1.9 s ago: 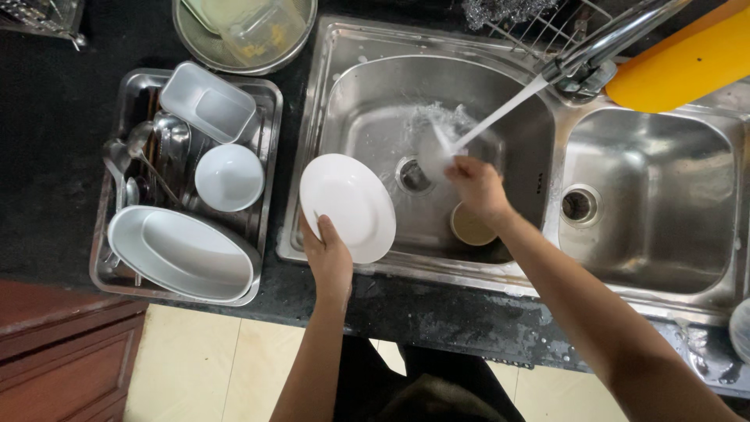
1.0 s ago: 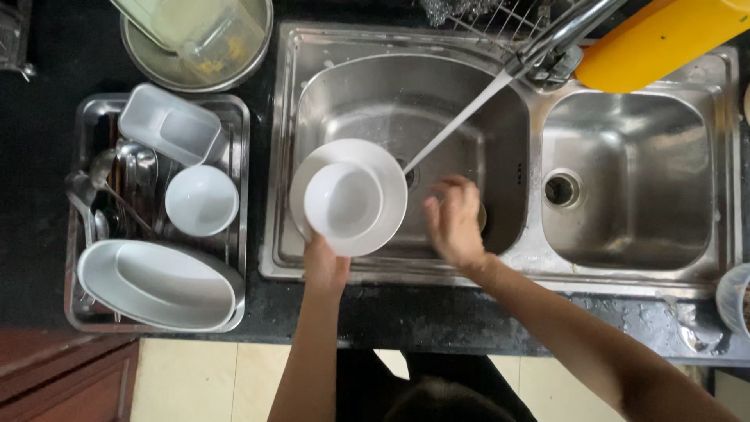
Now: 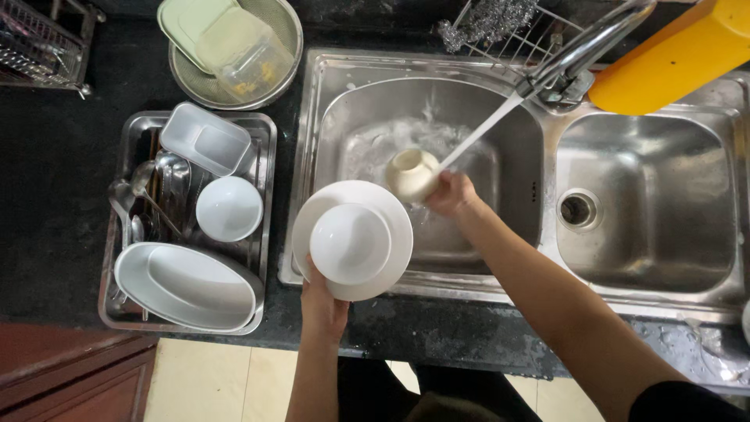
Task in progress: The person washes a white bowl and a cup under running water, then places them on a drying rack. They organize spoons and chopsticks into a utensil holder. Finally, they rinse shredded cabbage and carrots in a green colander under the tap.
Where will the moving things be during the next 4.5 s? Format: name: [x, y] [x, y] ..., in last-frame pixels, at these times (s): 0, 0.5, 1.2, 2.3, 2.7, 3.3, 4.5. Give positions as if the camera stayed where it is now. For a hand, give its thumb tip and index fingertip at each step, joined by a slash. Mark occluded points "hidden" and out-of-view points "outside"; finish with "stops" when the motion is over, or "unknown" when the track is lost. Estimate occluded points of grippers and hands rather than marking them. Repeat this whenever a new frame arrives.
white plate: [353, 239] [352, 242] [376, 238] [402, 237] [388, 252] [369, 294] [372, 248]
white bowl: [350, 243] [347, 245] [371, 235] [387, 239] [383, 248] [350, 242] [373, 160]
cream bowl: [412, 175] [441, 164] [458, 202] [394, 237] [384, 249] [371, 351] hidden
faucet handle: [571, 89] [571, 89] [571, 89] [549, 86] [556, 120] stops
left hand: [310, 258]/[323, 247] [316, 259]/[329, 245] [338, 248]/[352, 234] [355, 252]/[368, 239] [336, 260]/[359, 243] [305, 272]/[335, 243] [287, 226]/[332, 198]
right hand: [441, 170]/[421, 166] [443, 176]/[440, 180] [493, 215]/[478, 217] [547, 97]/[543, 99] [529, 140]/[520, 141] [462, 297]/[452, 250] unknown

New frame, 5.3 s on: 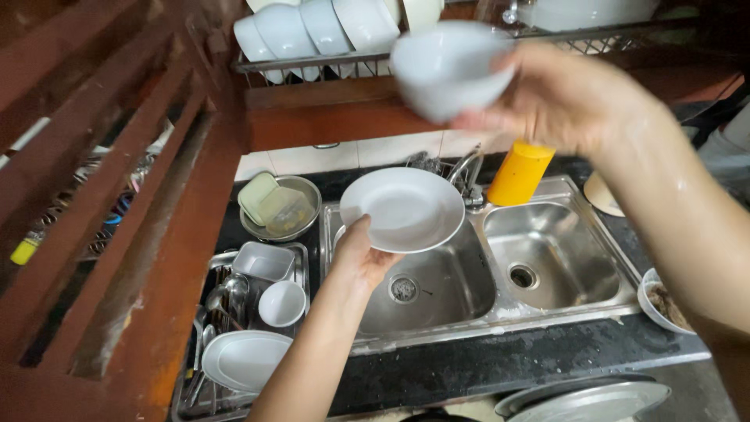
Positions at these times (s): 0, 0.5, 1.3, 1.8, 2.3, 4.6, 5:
white plate: [402, 210] [409, 211] [416, 206] [418, 205] [404, 210] hidden hidden
white bowl: [451, 70] [412, 4] [409, 11] stops
cream bowl: [423, 11] [425, 14] [427, 17] outside outside hidden hidden
left hand: [367, 216]/[380, 210] [369, 217]/[384, 213] [375, 207]/[386, 207] [377, 206]/[388, 204] [372, 215]/[372, 206] [366, 180]/[361, 154] [308, 299]/[299, 285]
right hand: [499, 65]/[463, 62] [397, 32]/outside [430, 18]/[435, 20] outside outside [365, 47]/[374, 15] [318, 260]/[312, 256]

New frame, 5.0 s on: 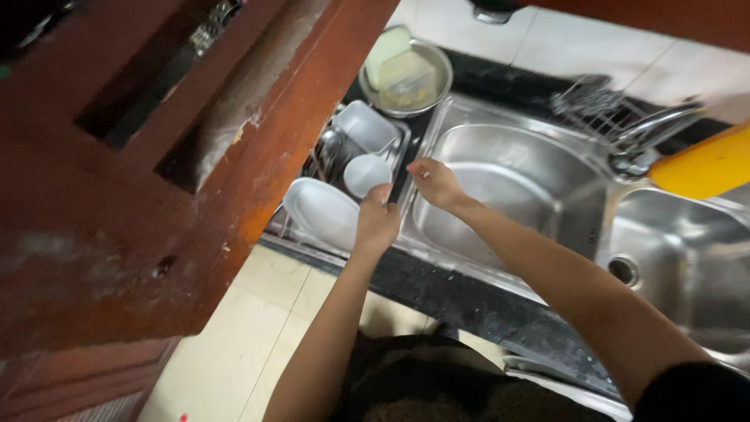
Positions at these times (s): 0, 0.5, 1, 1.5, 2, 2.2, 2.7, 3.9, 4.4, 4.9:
small pale blue-white bowl: [367, 175] [366, 176] [578, 168] outside hidden hidden hidden hidden outside outside
oval metal dish: [321, 213] [321, 213] [321, 213] [321, 213] [321, 213] [329, 195] [382, 176] [531, 200] [675, 203] hidden
rectangular metal tin: [366, 125] [366, 125] [366, 125] [366, 125] [366, 125] [366, 125] [366, 125] [460, 162] [615, 204] outside
left hand: [389, 203]/[387, 185] [357, 234]/[352, 216] [493, 158]/[494, 119] [684, 131]/[724, 68] [458, 185]/[456, 160] [384, 214]/[369, 192] [423, 224]/[422, 222] [449, 188]/[446, 193] [581, 270]/[577, 243] outside
right hand: [415, 170]/[411, 163] [383, 176]/[388, 177] [600, 190]/[574, 186] outside outside [535, 131]/[545, 117] [441, 200]/[427, 204] [543, 233]/[515, 231] [609, 262]/[565, 238] outside

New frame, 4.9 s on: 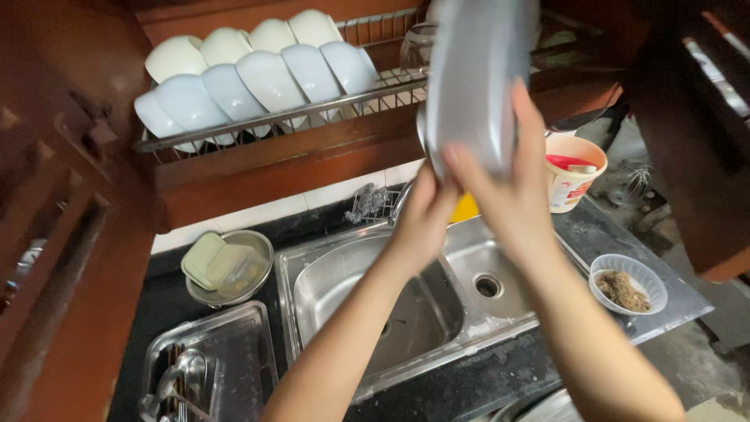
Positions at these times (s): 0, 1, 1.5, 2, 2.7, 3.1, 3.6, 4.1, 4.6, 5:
oval metal dish: [480, 82] [398, 4] [396, 27] hidden hidden hidden hidden hidden hidden hidden
rectangular metal tin: [431, 129] [402, 35] [393, 41] hidden hidden hidden hidden hidden hidden hidden
slatted wooden cabinet door: [64, 234] [64, 234] [64, 234] [64, 234] outside outside [341, 244] hidden hidden hidden
slatted wooden cabinet door: [697, 129] [697, 129] [697, 129] hidden hidden hidden [391, 267] hidden hidden hidden
steel ladles: [169, 386] [169, 386] [169, 386] [169, 386] [169, 386] [169, 386] [169, 386] [169, 386] [163, 396] [153, 375]
left hand: [456, 178]/[456, 146] [384, 30]/[395, 22] [394, 77]/[388, 49] [333, 341]/[329, 337] outside [200, 421]/outside [305, 338]/[310, 298] outside outside outside
right hand: [450, 159]/[516, 91] [414, 30]/[408, 15] [421, 43]/[415, 17] [363, 312]/[349, 299] [455, 197]/[447, 181] unknown

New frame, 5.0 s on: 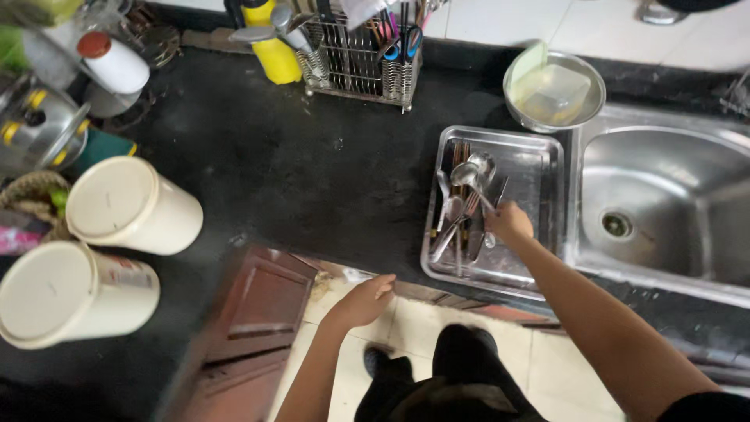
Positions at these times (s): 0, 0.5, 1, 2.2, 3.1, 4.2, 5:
steel ladles: [471, 177] [464, 181] [407, 129] [316, 137] [210, 50] [201, 52] [185, 25]
small steel spoon: hidden hidden hidden [393, 165] [305, 109] outside hidden
left hand: [392, 293]/[392, 275] [382, 202]/[388, 194] [347, 157]/[358, 155] [331, 143]/[342, 151] [218, 48]/[223, 44] [214, 51]/[215, 46] [180, 15]/outside
right hand: [486, 217]/[498, 215] [489, 218]/[500, 218] [422, 191]/[429, 185] [375, 177]/[377, 169] [306, 108]/[311, 103] [245, 22]/outside [247, 3]/outside

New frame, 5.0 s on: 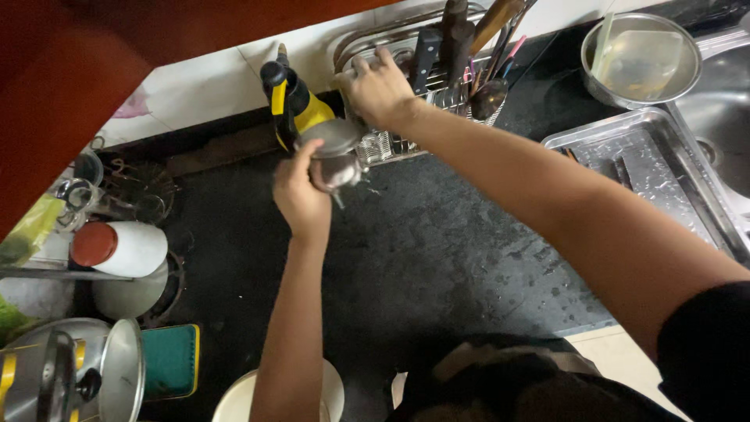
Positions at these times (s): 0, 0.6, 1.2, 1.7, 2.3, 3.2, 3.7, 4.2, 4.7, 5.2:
steel ladles: [336, 172] [321, 66] [300, 103] [315, 93] [417, 46] [417, 46] [417, 46] [417, 46] [417, 46] hidden
fork and spoon bunch: [629, 253] [629, 253] [629, 253] [629, 253] [629, 253] [590, 270] [598, 272] [563, 289] [483, 246] [394, 124]
steel soup spoon: [612, 261] [612, 261] [612, 261] [612, 261] [612, 261] [573, 273] [591, 269] [555, 284] [514, 199] [524, 202]
left hand: [315, 158]/[315, 134] [303, 66]/[297, 39] [302, 86]/[274, 67] [322, 80]/[302, 47] [352, 127]/[314, 93] [539, 282]/[551, 280] [578, 304]/[571, 283] [567, 260]/[559, 258] [483, 217]/[477, 206] [398, 41]/[378, 37]
right hand: [356, 99]/[333, 75] [364, 87]/[362, 69] [369, 132]/[356, 91] [395, 81]/[386, 60] [397, 143]/[397, 114] [578, 302]/[604, 306] [610, 308]/[608, 303] [597, 304]/[587, 295] [543, 235]/[538, 228] [517, 223]/[514, 212]

